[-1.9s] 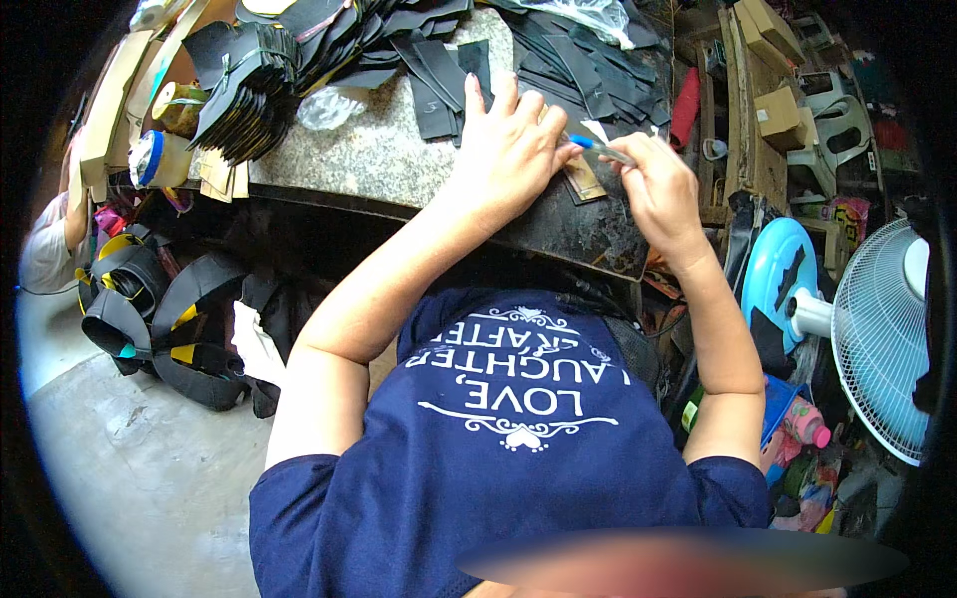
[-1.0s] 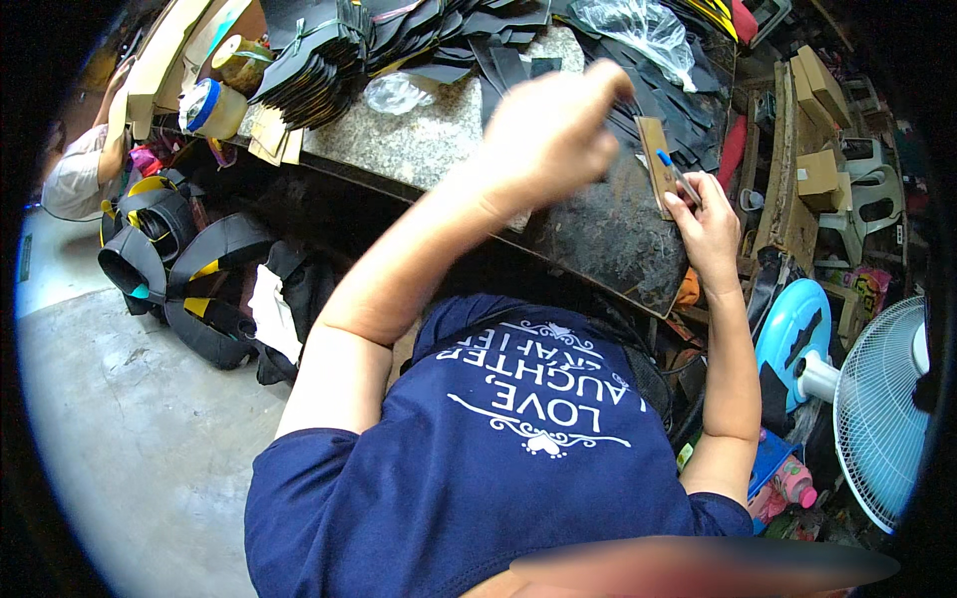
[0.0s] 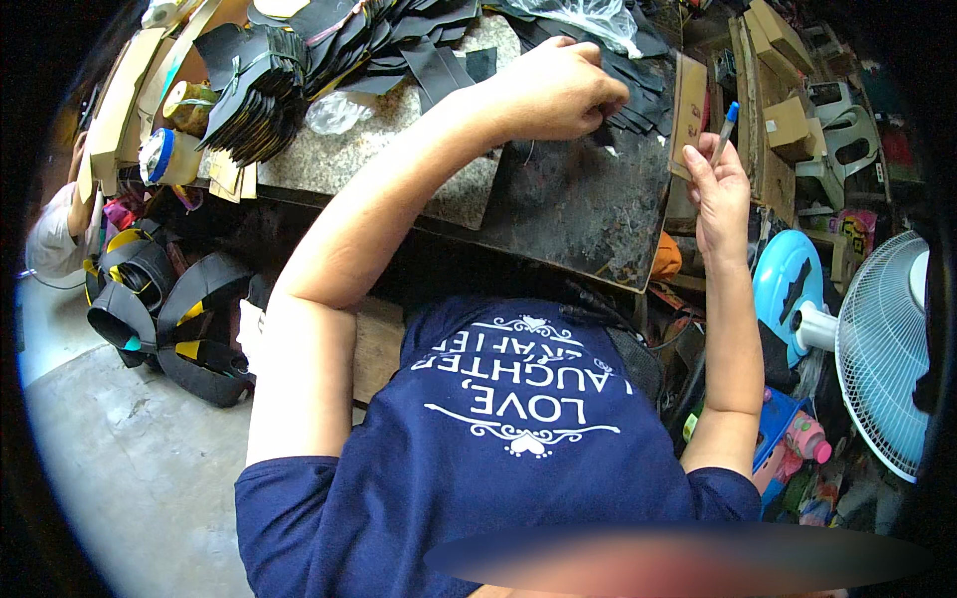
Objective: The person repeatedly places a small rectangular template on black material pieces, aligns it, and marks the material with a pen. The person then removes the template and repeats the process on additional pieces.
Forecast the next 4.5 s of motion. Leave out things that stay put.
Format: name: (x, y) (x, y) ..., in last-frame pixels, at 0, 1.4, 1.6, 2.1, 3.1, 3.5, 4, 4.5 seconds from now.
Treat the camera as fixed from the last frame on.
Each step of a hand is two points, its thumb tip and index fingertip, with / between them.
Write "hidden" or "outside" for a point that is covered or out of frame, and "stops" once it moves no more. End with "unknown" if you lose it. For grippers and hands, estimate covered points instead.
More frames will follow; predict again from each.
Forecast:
blue-capped ballpoint pen: (724, 135) (583, 146) (663, 142) (681, 152) (680, 146) (646, 175) (611, 141) (640, 137)
tan rectangular template: (689, 117) (580, 143) (586, 147) (585, 149) (586, 152) (583, 148) (594, 155) (613, 138)
black material strip: (616, 108) hidden hidden hidden hidden hidden hidden (460, 86)
left hand: (593, 113)/(604, 108) (548, 152)/(569, 113) (568, 152)/(566, 115) (588, 175)/(568, 116) (582, 168)/(566, 110) (580, 160)/(565, 114) (586, 161)/(570, 103) (568, 139)/(549, 107)
right hand: (686, 148)/(693, 140) (594, 165)/(589, 141) (625, 134)/(616, 140) (631, 150)/(636, 154) (623, 149)/(625, 157) (587, 178)/(600, 180) (619, 158)/(619, 142) (643, 164)/(649, 154)

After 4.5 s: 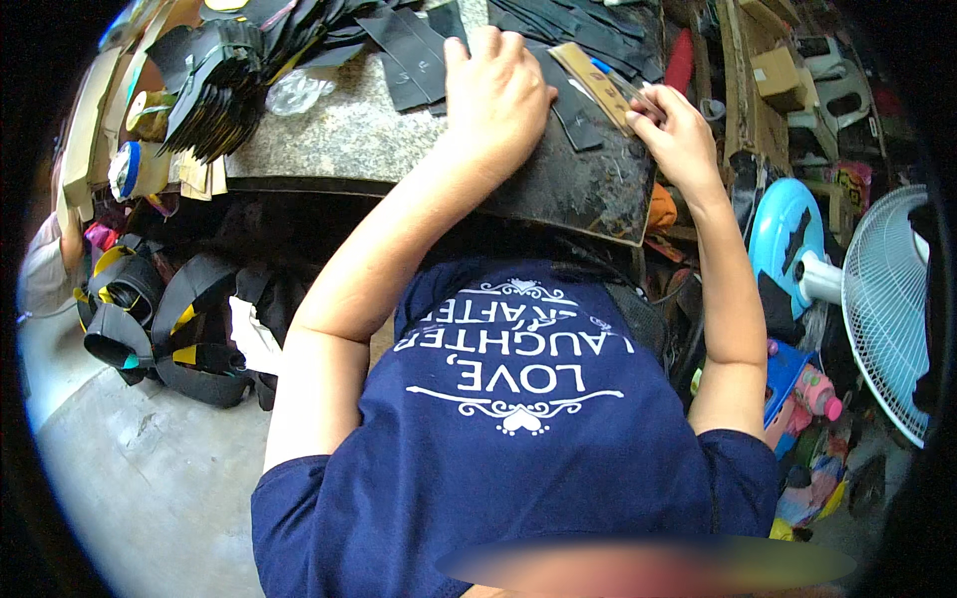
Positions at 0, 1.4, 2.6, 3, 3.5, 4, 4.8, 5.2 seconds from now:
blue-capped ballpoint pen: (624, 85) (642, 118) (652, 108) (647, 109) (632, 104) (559, 136) (670, 105) (661, 118)
tan rectangular template: (595, 88) (605, 93) (609, 92) (611, 91) (568, 77) (555, 102) (564, 105) (565, 105)
black material strip: hidden (560, 8) (533, 5) (571, 113) (558, 104) hidden hidden hidden
left hand: (547, 91)/(524, 60) (534, 28)/(556, 3) (525, 71)/(521, 59) (559, 123)/(550, 107) (537, 138)/(544, 97) (545, 120)/(544, 75) (563, 125)/(545, 67) (563, 126)/(544, 67)
right hand: (630, 113)/(635, 103) (635, 127)/(628, 109) (634, 122)/(627, 106) (634, 121)/(625, 101) (609, 107)/(591, 74) (585, 131)/(566, 97) (638, 95)/(630, 103) (607, 113)/(607, 114)

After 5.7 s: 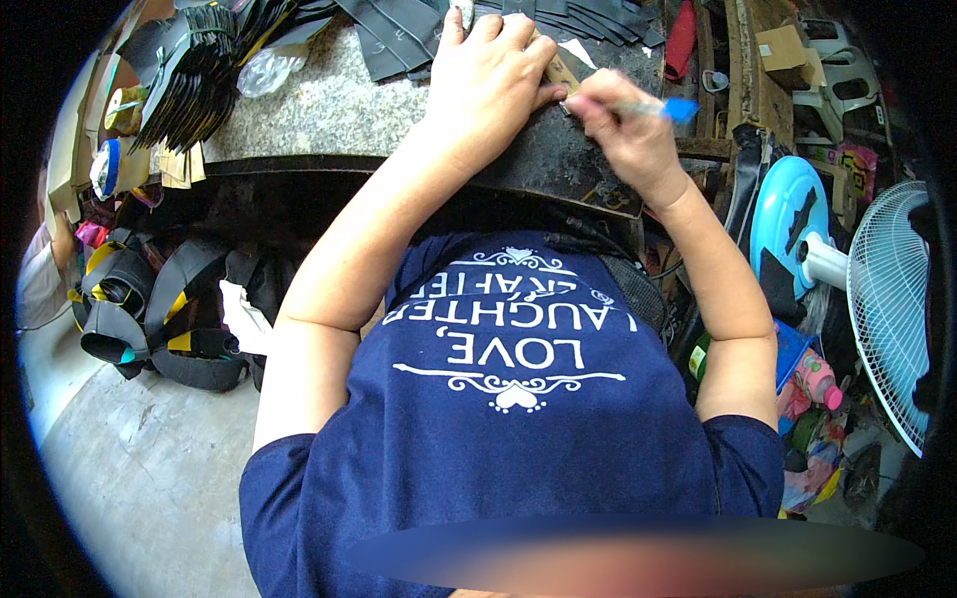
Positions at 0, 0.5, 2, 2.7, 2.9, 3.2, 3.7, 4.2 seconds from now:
blue-capped ballpoint pen: (636, 108) (585, 61) (658, 64) (660, 59) (660, 58) (661, 60) (607, 52) (559, 77)
tan rectangular template: (556, 69) (568, 68) (613, 63) (614, 59) (611, 69) (606, 55) (565, 59) (547, 66)
black material strip: hidden hidden outside (520, 24) (546, 71) (548, 68) (547, 74) hidden
left hand: (552, 86)/(532, 52) (549, 67)/(537, 21) (498, 44)/(500, 30) (562, 89)/(558, 81) (501, 43)/(504, 35) (520, 78)/(531, 61) (513, 75)/(525, 57) (509, 79)/(525, 44)
right hand: (565, 107)/(572, 96) (599, 76)/(596, 61) (634, 72)/(629, 67) (635, 71)/(630, 63) (636, 77)/(624, 51) (636, 67)/(621, 46) (590, 66)/(576, 44) (580, 91)/(551, 57)

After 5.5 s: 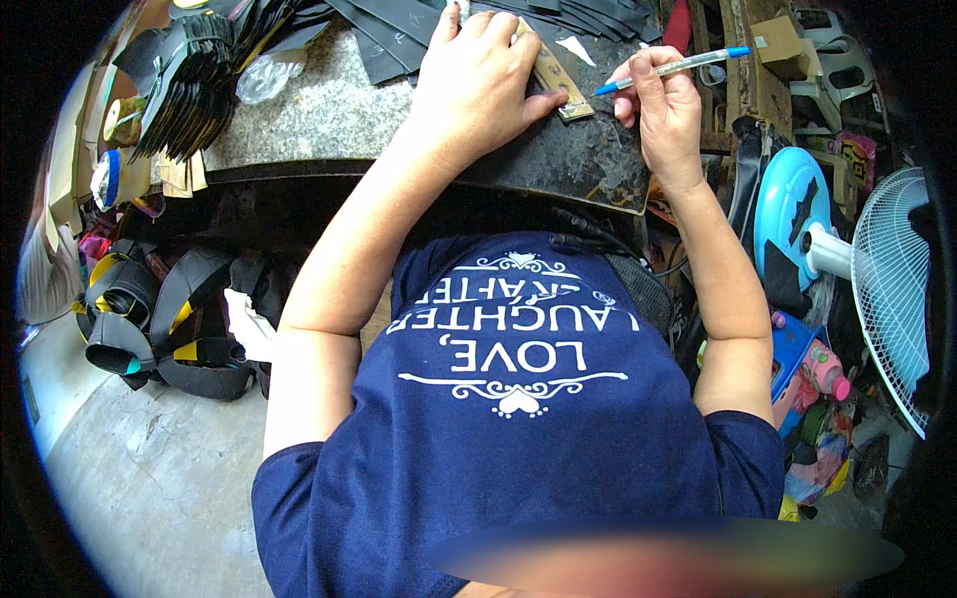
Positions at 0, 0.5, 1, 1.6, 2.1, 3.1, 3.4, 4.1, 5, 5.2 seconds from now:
blue-capped ballpoint pen: (671, 69) (595, 118) (643, 73) (647, 84) (660, 63) (651, 41) (652, 38) (660, 33) stops
tan rectangular template: (555, 75) (548, 71) (551, 73) (552, 74) (554, 72) (595, 36) (598, 41) (601, 35) stops
black material strip: hidden hidden hidden hidden hidden (543, 68) (543, 68) (585, 145) (386, 18) (388, 18)
left hand: (550, 94)/(524, 37) (543, 95)/(518, 41) (552, 91)/(525, 40) (549, 93)/(528, 34) (558, 94)/(525, 38) (477, 47)/(475, 18) (482, 51)/(482, 25) (582, 138)/(589, 116) (416, 73)/(412, 57) (432, 68)/(411, 51)
right hand: (638, 61)/(624, 68) (564, 102)/(570, 94) (585, 84)/(585, 83) (583, 89)/(587, 86) (621, 58)/(610, 64) (620, 63)/(621, 64) (621, 66)/(623, 70) (626, 59)/(625, 62) stops

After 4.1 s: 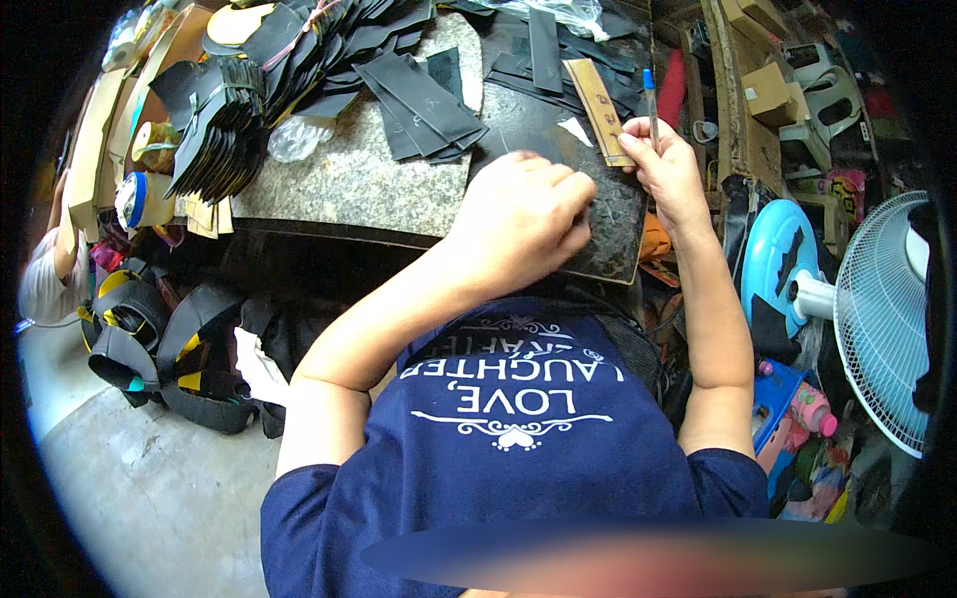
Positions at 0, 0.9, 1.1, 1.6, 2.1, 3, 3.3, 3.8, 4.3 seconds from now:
blue-capped ballpoint pen: (652, 108) (653, 105) (653, 105) (662, 103) (661, 106) (667, 149) (660, 142) (638, 150) (647, 154)
tan rectangular template: (598, 112) (600, 111) (601, 111) (610, 106) (606, 110) (560, 146) stops
black material strip: (580, 221) (406, 87) (408, 87) (418, 96) stops
black material strip: (544, 51) (544, 51) (544, 51) (544, 36) (545, 136) hidden hidden hidden hidden
left hand: (577, 215)/(584, 196) (433, 148)/(430, 134) (447, 146)/(430, 129) (544, 85)/(544, 78) (557, 190)/(547, 183) (561, 163)/(543, 108) (558, 167)/(540, 108) (554, 165)/(538, 118) (556, 165)/(539, 122)
right hand: (620, 134)/(619, 137) (622, 131)/(619, 134) (621, 130)/(618, 132) (627, 126)/(627, 125) (625, 131)/(621, 115) (623, 132)/(613, 137) (609, 143)/(614, 146) (577, 166)/(587, 170) (586, 166)/(592, 169)

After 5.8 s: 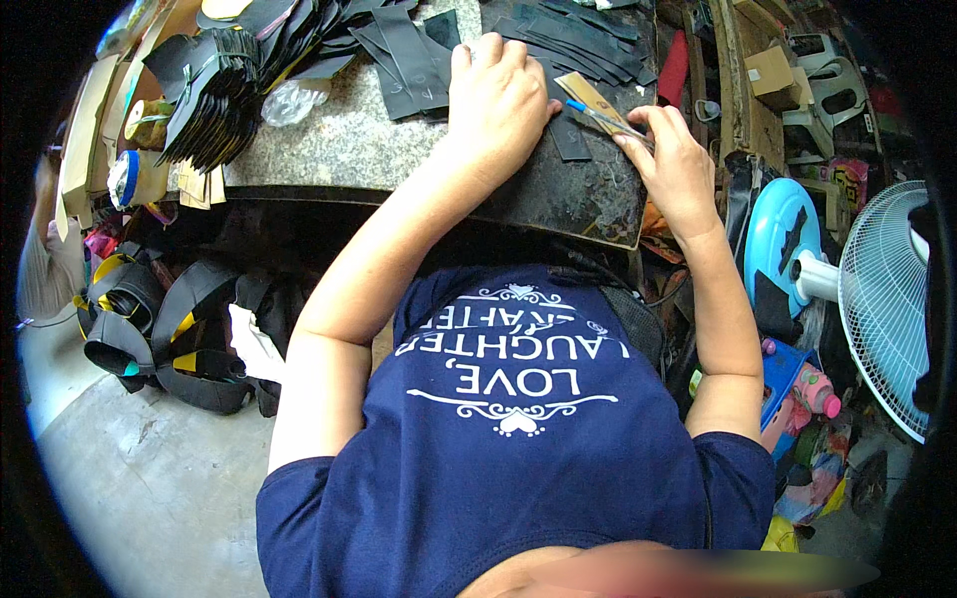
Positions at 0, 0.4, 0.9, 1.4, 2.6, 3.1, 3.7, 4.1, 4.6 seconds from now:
blue-capped ballpoint pen: (604, 121) (621, 101) (651, 102) (638, 112) (703, 84) (630, 122) (630, 108) stops
black material strip: (565, 129) (568, 126) (568, 122) (568, 123) (566, 124) (573, 133) (481, 81) (406, 52) (406, 52)
left hand: (547, 103)/(533, 67) (555, 103)/(549, 60) (550, 130)/(540, 92) (549, 129)/(539, 90) (549, 121)/(545, 88) (564, 114)/(548, 81) (454, 57)/outside (546, 39)/(573, 21) (548, 30)/(551, 18)
right hand: (620, 136)/(636, 120) (637, 120)/(643, 118) (588, 125)/(592, 118) (579, 134)/(590, 129) (660, 108)/(643, 101) (631, 150)/(641, 129) (622, 147)/(636, 124) stops

